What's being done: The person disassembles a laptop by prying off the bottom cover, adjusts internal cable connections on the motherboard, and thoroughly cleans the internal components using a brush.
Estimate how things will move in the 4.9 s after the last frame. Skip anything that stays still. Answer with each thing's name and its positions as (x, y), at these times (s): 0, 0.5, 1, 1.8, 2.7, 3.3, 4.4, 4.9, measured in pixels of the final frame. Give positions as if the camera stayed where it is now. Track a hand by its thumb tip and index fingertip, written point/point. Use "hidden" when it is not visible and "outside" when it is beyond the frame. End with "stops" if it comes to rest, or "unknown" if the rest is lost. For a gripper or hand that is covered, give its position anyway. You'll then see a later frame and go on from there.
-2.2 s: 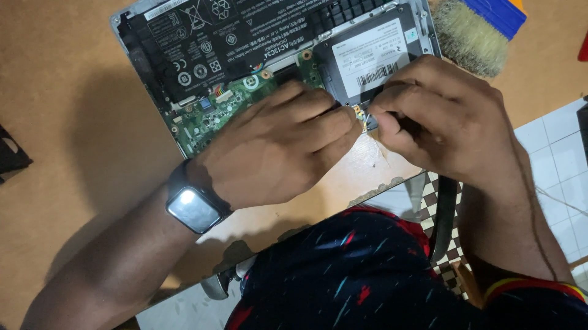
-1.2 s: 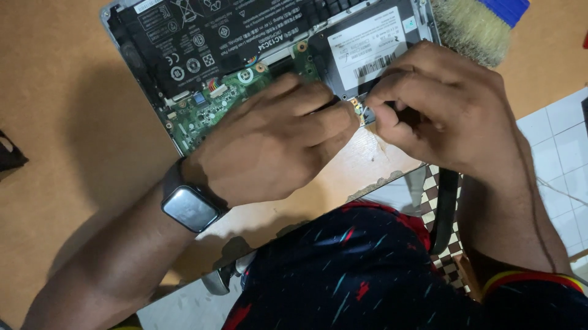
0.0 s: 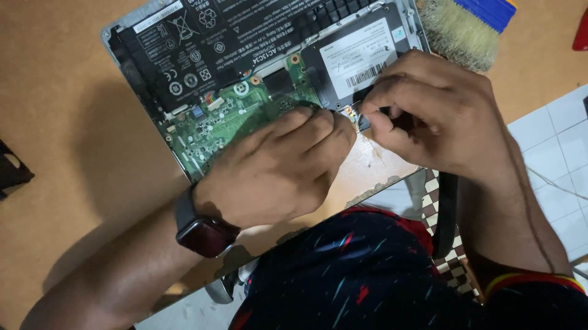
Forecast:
thin black antenna cable: (359, 114) (361, 112) (378, 114) (372, 116) (386, 112) (386, 115) (379, 118) (379, 109)
left hand: (322, 145)/(325, 140) (328, 143)/(329, 137) (329, 155)/(338, 130) (349, 168)/(356, 120) (360, 159)/(368, 104) (355, 156)/(368, 108) (359, 156)/(368, 106) (356, 155)/(370, 103)
right hand: (359, 112)/(371, 110) (361, 107)/(373, 108) (402, 105)/(402, 96) (390, 135)/(389, 128) (413, 154)/(403, 139) (405, 139)/(402, 121) (386, 123)/(392, 114) (383, 112)/(393, 111)

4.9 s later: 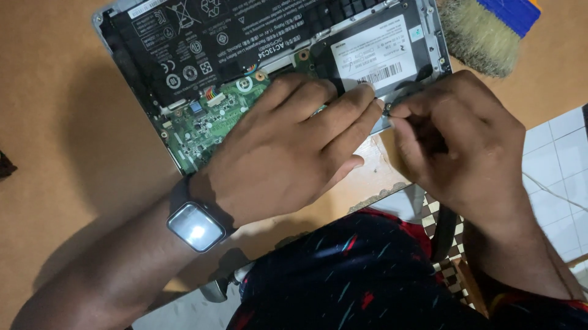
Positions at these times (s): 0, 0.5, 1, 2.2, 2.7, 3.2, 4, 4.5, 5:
thin black antenna cable: (388, 110) (389, 113) hidden hidden (377, 121) (382, 118) (389, 114) (393, 107) (393, 107)
left hand: (360, 157)/(379, 103) (357, 145)/(376, 104) (357, 119)/(354, 100) (349, 123)/(362, 95) (349, 129)/(360, 101) (349, 132)/(368, 96) (365, 147)/(366, 101) (370, 152)/(364, 99) (355, 164)/(384, 98)
right hand: (391, 113)/(402, 113) (393, 111)/(402, 112) (373, 119)/(383, 140) (387, 119)/(408, 106) (387, 121)/(393, 116) (393, 123)/(396, 120) (398, 127)/(400, 120) (516, 256)/(504, 246) outside/(535, 323)

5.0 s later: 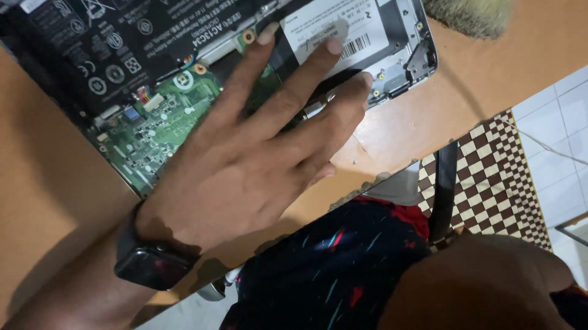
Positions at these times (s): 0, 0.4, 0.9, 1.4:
left hand: (340, 166)/(364, 90) (347, 171)/(375, 82) (341, 198)/(379, 102) (264, 207)/(281, 110)
right hand: outside/(548, 320) outside outside (378, 318)/(386, 312)

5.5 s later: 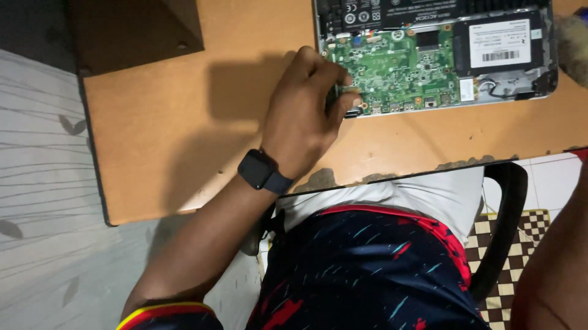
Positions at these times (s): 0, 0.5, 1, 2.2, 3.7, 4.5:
paintbrush with orange handle and blue band: (577, 46) (577, 46) (577, 46) outside (401, 83) (404, 74)
left hand: (357, 95)/(346, 87) (351, 93)/(343, 101) (351, 93)/(345, 101) (345, 95)/(342, 103) (334, 120)/(345, 110) (309, 131)/(345, 107)

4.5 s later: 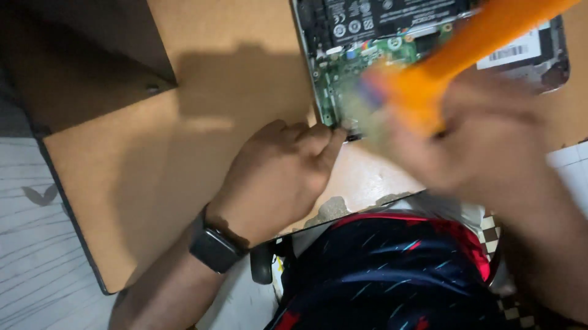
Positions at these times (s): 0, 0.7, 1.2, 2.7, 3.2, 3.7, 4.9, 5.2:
paintbrush with orange handle and blue band: (413, 92) (419, 56) (333, 114) (365, 91) (431, 55) (374, 87) (389, 86) (369, 81)
left hand: (310, 157)/(345, 125) (326, 146)/(348, 128) (326, 143)/(326, 143) (337, 150)/(348, 130) (335, 150)/(348, 130) (336, 150)/(346, 129) (334, 152)/(346, 132) (331, 152)/(345, 130)
right hand: (386, 117)/(385, 79) (393, 68)/(408, 113) (352, 135)/(369, 108) (380, 92)/(373, 60) (418, 93)/(440, 70) (383, 124)/(387, 103) (392, 129)/(386, 104) (370, 127)/(389, 104)

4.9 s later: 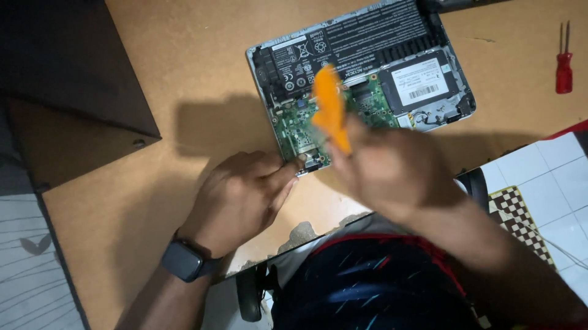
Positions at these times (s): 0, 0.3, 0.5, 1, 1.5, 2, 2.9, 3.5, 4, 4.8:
paintbrush with orange handle and blue band: (332, 124) (321, 120) (316, 138) (372, 98) (341, 144) (443, 112) (411, 164) (467, 119) (379, 147) (403, 58)
left hand: (292, 181)/(300, 163) (290, 181)/(301, 162) (291, 182)/(301, 162) (294, 178)/(303, 158) (303, 181)/(307, 158) (308, 186)/(313, 164) (308, 180)/(316, 156) (306, 181)/(315, 154) (310, 187)/(318, 162) (303, 180)/(308, 139)
right hand: (332, 158)/(327, 139) (321, 157)/(338, 137) (317, 160)/(340, 137) (376, 145)/(374, 132) (345, 156)/(357, 152) (420, 131)/(451, 149) (391, 167)/(392, 152) (438, 131)/(438, 146) (372, 167)/(395, 183) (374, 87)/(373, 78)

